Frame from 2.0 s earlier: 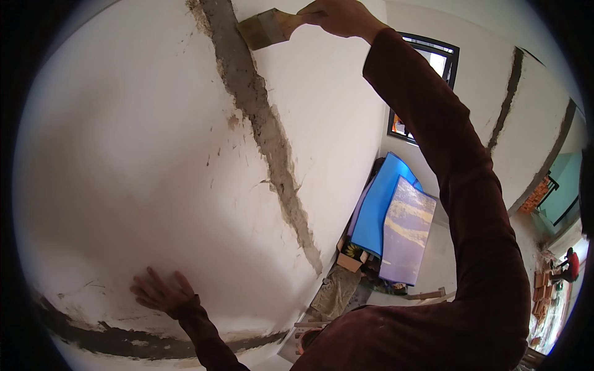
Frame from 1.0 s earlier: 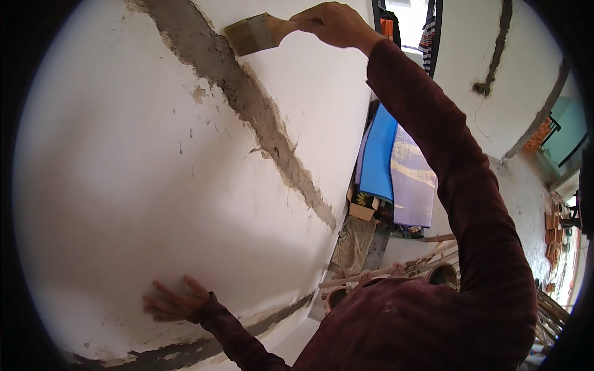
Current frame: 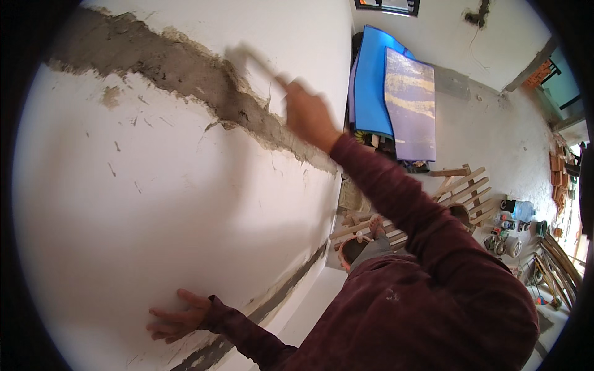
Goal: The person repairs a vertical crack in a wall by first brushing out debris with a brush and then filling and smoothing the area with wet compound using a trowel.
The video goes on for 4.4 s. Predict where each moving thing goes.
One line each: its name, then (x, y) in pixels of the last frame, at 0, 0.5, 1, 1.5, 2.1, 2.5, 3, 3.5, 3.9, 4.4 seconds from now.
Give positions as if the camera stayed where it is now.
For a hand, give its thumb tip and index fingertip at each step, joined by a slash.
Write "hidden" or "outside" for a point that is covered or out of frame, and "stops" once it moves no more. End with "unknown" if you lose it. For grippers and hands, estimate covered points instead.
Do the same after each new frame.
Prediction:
wide paintbrush with wooden handle: (260, 67) (393, 192) (448, 227) (441, 228) (447, 242) (338, 166) (246, 157) (263, 166) (277, 151) (282, 156)
left hand: (177, 289)/(150, 308) (210, 252)/(175, 262) (377, 280)/(371, 258) (379, 281)/(372, 259) (365, 269)/(351, 252) (166, 276)/(127, 283) (137, 284)/(102, 292) (137, 284)/(102, 291) (139, 278)/(103, 284) (141, 282)/(102, 290)
right hand: (289, 106)/(279, 82) (403, 211)/(402, 202) (450, 233)/(450, 231) (442, 233)/(442, 230) (450, 255)/(449, 251) (362, 195)/(355, 177) (266, 186)/(261, 165) (282, 192)/(279, 173) (279, 171)/(280, 156) (285, 176)/(284, 165)

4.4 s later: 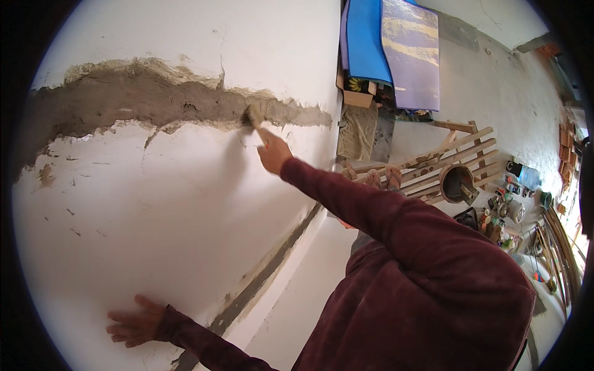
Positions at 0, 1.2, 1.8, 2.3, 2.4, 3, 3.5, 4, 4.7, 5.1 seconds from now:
wide paintbrush with wooden handle: (257, 125) (88, 51) (77, 86) (44, 104) (89, 132) hidden hidden (164, 119) (291, 116) (306, 157)
left hand: (135, 295)/(108, 313) (128, 299)/(106, 318) (127, 298)/(106, 313) (126, 300)/(106, 316) (130, 305)/(110, 319) (130, 298)/(108, 314) (131, 308)/(111, 322) (128, 301)/(107, 319) (128, 296)/(107, 324) (125, 295)/(104, 328)
right hand: (262, 148)/(261, 135) (143, 55)/(118, 37) (122, 111)/(104, 80) (89, 108)/(70, 93) (132, 128)/(109, 115) unknown

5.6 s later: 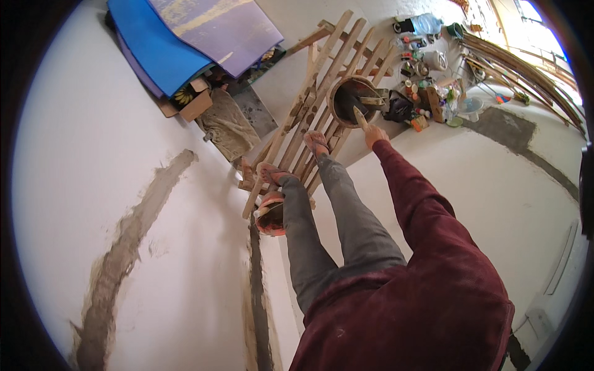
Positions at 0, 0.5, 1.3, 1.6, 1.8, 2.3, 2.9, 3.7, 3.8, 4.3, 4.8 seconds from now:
wide paintbrush with wooden handle: (361, 120) (352, 115) (312, 153) (198, 197) (160, 208) (168, 206) (137, 219) (155, 215) (147, 228) (291, 143) (339, 111)
right hand: (365, 129)/(366, 129) (352, 119)/(351, 111) (330, 157)/(325, 153) (221, 198)/(212, 195) (171, 212)/(167, 207) (177, 211)/(176, 209) (149, 227)/(146, 222) (164, 224)/(162, 218) (160, 236)/(157, 229) (308, 160)/(307, 153) (342, 118)/(345, 117)

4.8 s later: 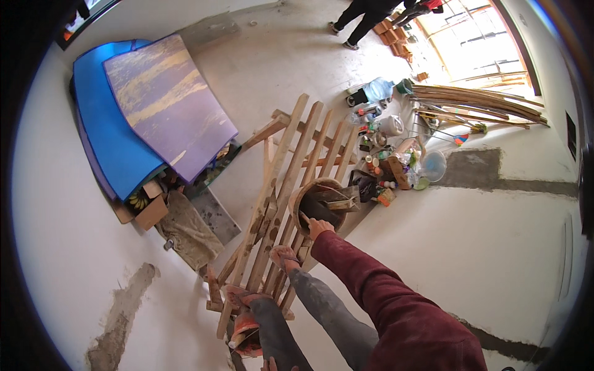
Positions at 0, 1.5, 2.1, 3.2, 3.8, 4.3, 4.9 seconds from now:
wide paintbrush with wooden handle: (306, 219) (157, 305) (139, 318) (117, 317) (131, 352) (165, 332) (312, 215)
left hand: (296, 368)/(272, 355) (319, 300)/(319, 297) (323, 309)/(323, 305) (325, 313)/(324, 310) (323, 313)/(322, 310) (314, 319)/(310, 315) (297, 366)/(282, 357)
right hand: (310, 228)/(313, 225) (179, 312)/(170, 306) (152, 324)/(146, 317) (128, 328)/(126, 322) (150, 356)/(143, 350) (201, 349)/(188, 341) (312, 226)/(311, 216)

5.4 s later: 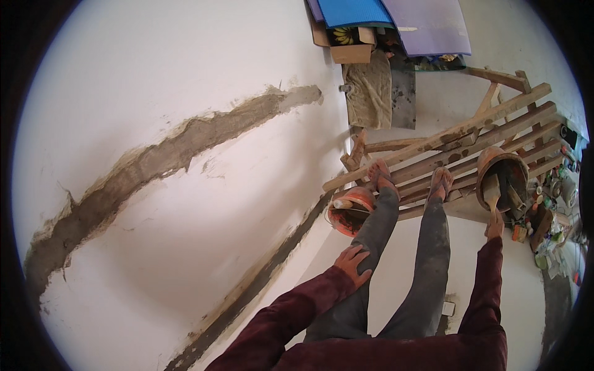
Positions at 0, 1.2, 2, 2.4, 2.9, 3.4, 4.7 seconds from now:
wide paintbrush with wooden handle: (492, 195) (187, 170) (90, 244) (60, 263) (163, 176) (500, 213) (504, 196)
pointed metal trowel with wooden handle: (344, 205) (344, 205) (344, 205) (344, 205) (344, 205) (344, 205) (363, 231)
left hand: (368, 273)/(367, 251) (137, 339)/(123, 349) (137, 335)/(123, 344) (139, 337)/(127, 347) (131, 328)/(123, 339) (181, 286)/(163, 288) (360, 241)/(362, 244)
right hand: (493, 213)/(494, 206) (195, 189)/(198, 176) (112, 272)/(103, 249) (63, 281)/(67, 260) (175, 190)/(184, 187) (497, 231)/(497, 230) (509, 208)/(510, 205)

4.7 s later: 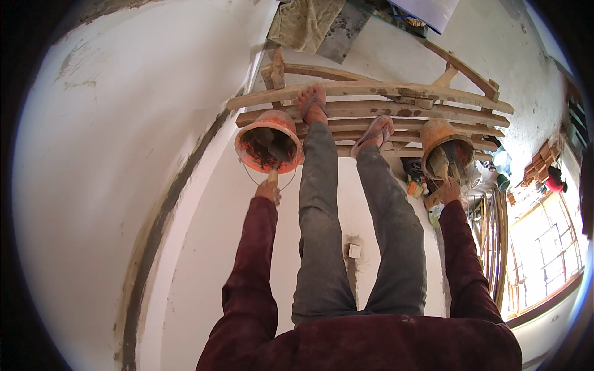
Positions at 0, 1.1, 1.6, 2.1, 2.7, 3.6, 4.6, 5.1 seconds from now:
pointed metal trowel with wooden handle: (275, 165) (273, 172) (269, 172) (271, 172) (274, 176) (282, 174) (235, 203) hidden
left hand: (272, 177)/(273, 181) (275, 185)/(272, 184) (271, 188)/(269, 186) (266, 195)/(272, 196) (270, 199)/(268, 197) (274, 198)/(271, 192) (247, 251)/(231, 242) unknown
right hand: (446, 179)/(445, 176) (441, 179)/(442, 169) (438, 177)/(442, 167) (438, 165)/(438, 163) (430, 160)/(434, 155) (435, 163)/(437, 158) (316, 215)/(310, 208) unknown

